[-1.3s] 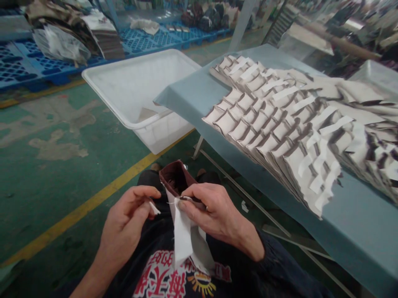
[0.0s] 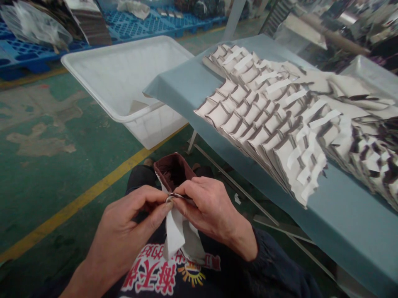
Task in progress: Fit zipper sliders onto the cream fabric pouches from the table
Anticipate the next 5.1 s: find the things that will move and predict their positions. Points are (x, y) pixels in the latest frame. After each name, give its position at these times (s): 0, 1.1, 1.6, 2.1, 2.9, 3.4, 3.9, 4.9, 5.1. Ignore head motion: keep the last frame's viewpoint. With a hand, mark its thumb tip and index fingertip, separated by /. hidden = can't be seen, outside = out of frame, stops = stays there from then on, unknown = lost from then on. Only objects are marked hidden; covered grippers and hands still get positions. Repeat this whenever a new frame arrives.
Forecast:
left hand: (169, 200)/(173, 208) (160, 206)/(156, 221) unknown
right hand: (167, 196)/(173, 200) (161, 207)/(167, 210) (171, 190)/(176, 198) (169, 204)/(173, 208) (169, 216)/(172, 216) (170, 214)/(171, 214) (170, 213)/(170, 212) (157, 232)/(163, 222) (158, 228)/(165, 220)

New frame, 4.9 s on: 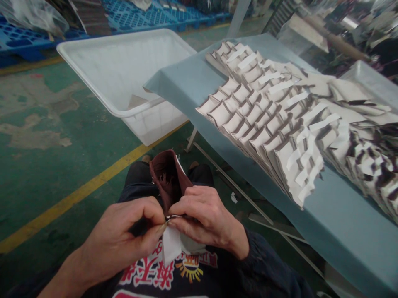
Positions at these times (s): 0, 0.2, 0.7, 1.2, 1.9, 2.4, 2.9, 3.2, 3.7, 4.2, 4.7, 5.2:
cream fabric pouch with brown lining and white strap: (175, 207) (176, 207) (179, 207) (164, 198) (166, 197) (168, 199) (169, 198) (169, 199) (164, 203) (160, 201) (158, 210) (156, 204)
left hand: (158, 218)/(155, 235) (160, 217)/(157, 235) (156, 204)/(173, 194) (161, 186)/(163, 199) (168, 188)/(165, 184) (164, 191)/(165, 199) (168, 194)/(169, 202) (170, 194)/(171, 204) (166, 198)/(161, 212) (165, 202)/(160, 208) (158, 206)/(147, 222) (156, 204)/(153, 215)
right hand: (158, 231)/(163, 220) (159, 227)/(165, 219) (161, 213)/(172, 207) (166, 182)/(170, 179) (169, 187)/(171, 195) (172, 194)/(174, 201) (178, 191)/(182, 200) (179, 190)/(179, 198) (178, 190)/(171, 199) (173, 194)/(169, 200) (197, 181)/(196, 190) (166, 197)/(164, 206)

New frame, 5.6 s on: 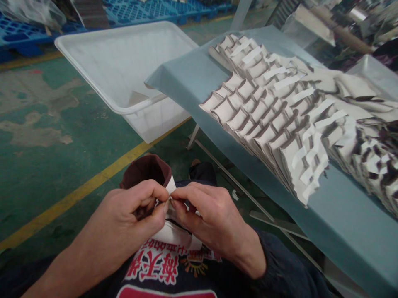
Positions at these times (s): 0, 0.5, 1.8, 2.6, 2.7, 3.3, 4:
left hand: (164, 203)/(165, 216) (162, 201)/(166, 216) (169, 205)/(164, 196) (162, 211)/(166, 222) (161, 206)/(162, 223) (162, 206)/(151, 221) (169, 199)/(152, 219)
right hand: (173, 198)/(167, 204) (172, 201)/(170, 210) (166, 212)/(179, 211) (175, 211)/(166, 221) (174, 213)/(168, 226) (176, 211)/(173, 220) (173, 204)/(170, 213)

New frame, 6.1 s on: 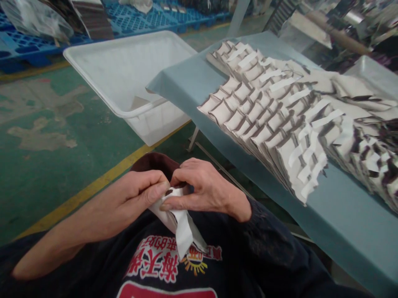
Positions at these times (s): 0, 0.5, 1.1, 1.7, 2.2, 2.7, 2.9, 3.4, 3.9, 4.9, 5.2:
cream fabric pouch with brown lining and white strap: (172, 201) (172, 205) (173, 207) (172, 208) (171, 206) (175, 209) (176, 206) (179, 204) (179, 207) (178, 204) (179, 198)
left hand: (172, 185)/(152, 207) (180, 191)/(157, 208) (183, 190)/(160, 204) (186, 195)/(164, 205) (183, 191)/(165, 204) (177, 206)/(166, 210) (175, 204)/(170, 211) (172, 203)/(166, 212) (181, 197)/(171, 201) (165, 195)/(170, 202) (166, 191)/(173, 196)
right hand: (152, 211)/(175, 193) (151, 217)/(184, 202) (161, 208)/(184, 202) (165, 202)/(179, 204) (169, 196)/(183, 203) (158, 212)/(181, 208) (169, 211)/(181, 209) (160, 206)/(186, 207) (166, 200)/(188, 202) (168, 198)/(188, 200) (175, 191)/(186, 198)

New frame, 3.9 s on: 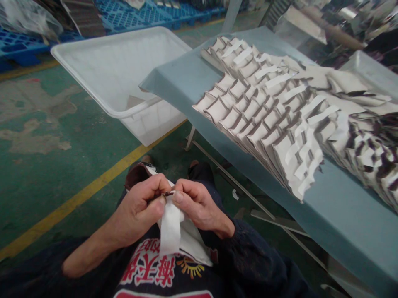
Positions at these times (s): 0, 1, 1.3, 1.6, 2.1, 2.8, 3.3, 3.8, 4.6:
cream fabric pouch with brown lining and white strap: (171, 211) (172, 207) (172, 202) (173, 204) (174, 202) (175, 205) (174, 204) (178, 203) (177, 205)
left hand: (173, 200)/(163, 206) (158, 199)/(163, 205) (158, 195)/(165, 199) (161, 195)/(168, 202) (156, 189)/(168, 196) (154, 196)/(171, 204) (155, 192)/(168, 191) (165, 193)/(182, 194) (165, 194)/(163, 207)
right hand: (155, 206)/(181, 205) (161, 202)/(182, 203) (168, 194)/(180, 201) (175, 202)/(176, 202) (170, 196)/(184, 203) (159, 215)/(177, 211) (164, 201)/(179, 209) (177, 196)/(177, 205) (180, 204)/(179, 205)

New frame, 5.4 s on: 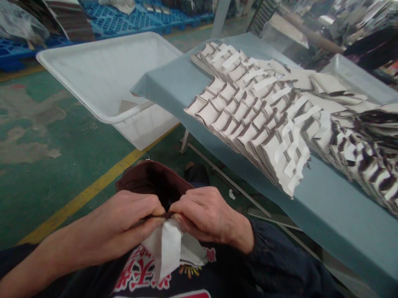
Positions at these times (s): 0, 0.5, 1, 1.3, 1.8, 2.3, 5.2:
cream fabric pouch with brown lining and white strap: (167, 216) (168, 215) (169, 214) (170, 214) (173, 213) (174, 211) (202, 112)
left hand: (157, 210)/(150, 232) (165, 216)/(153, 233) (160, 210)/(146, 230) (164, 214)/(148, 241) (162, 208)/(153, 232) (162, 217)/(148, 226) (201, 105)/(184, 115)
right hand: (169, 222)/(166, 219) (167, 222)/(170, 222) (168, 220)/(169, 222) (166, 226)/(165, 227) (173, 217)/(169, 216) (170, 215)/(169, 213) (214, 134)/(200, 142)

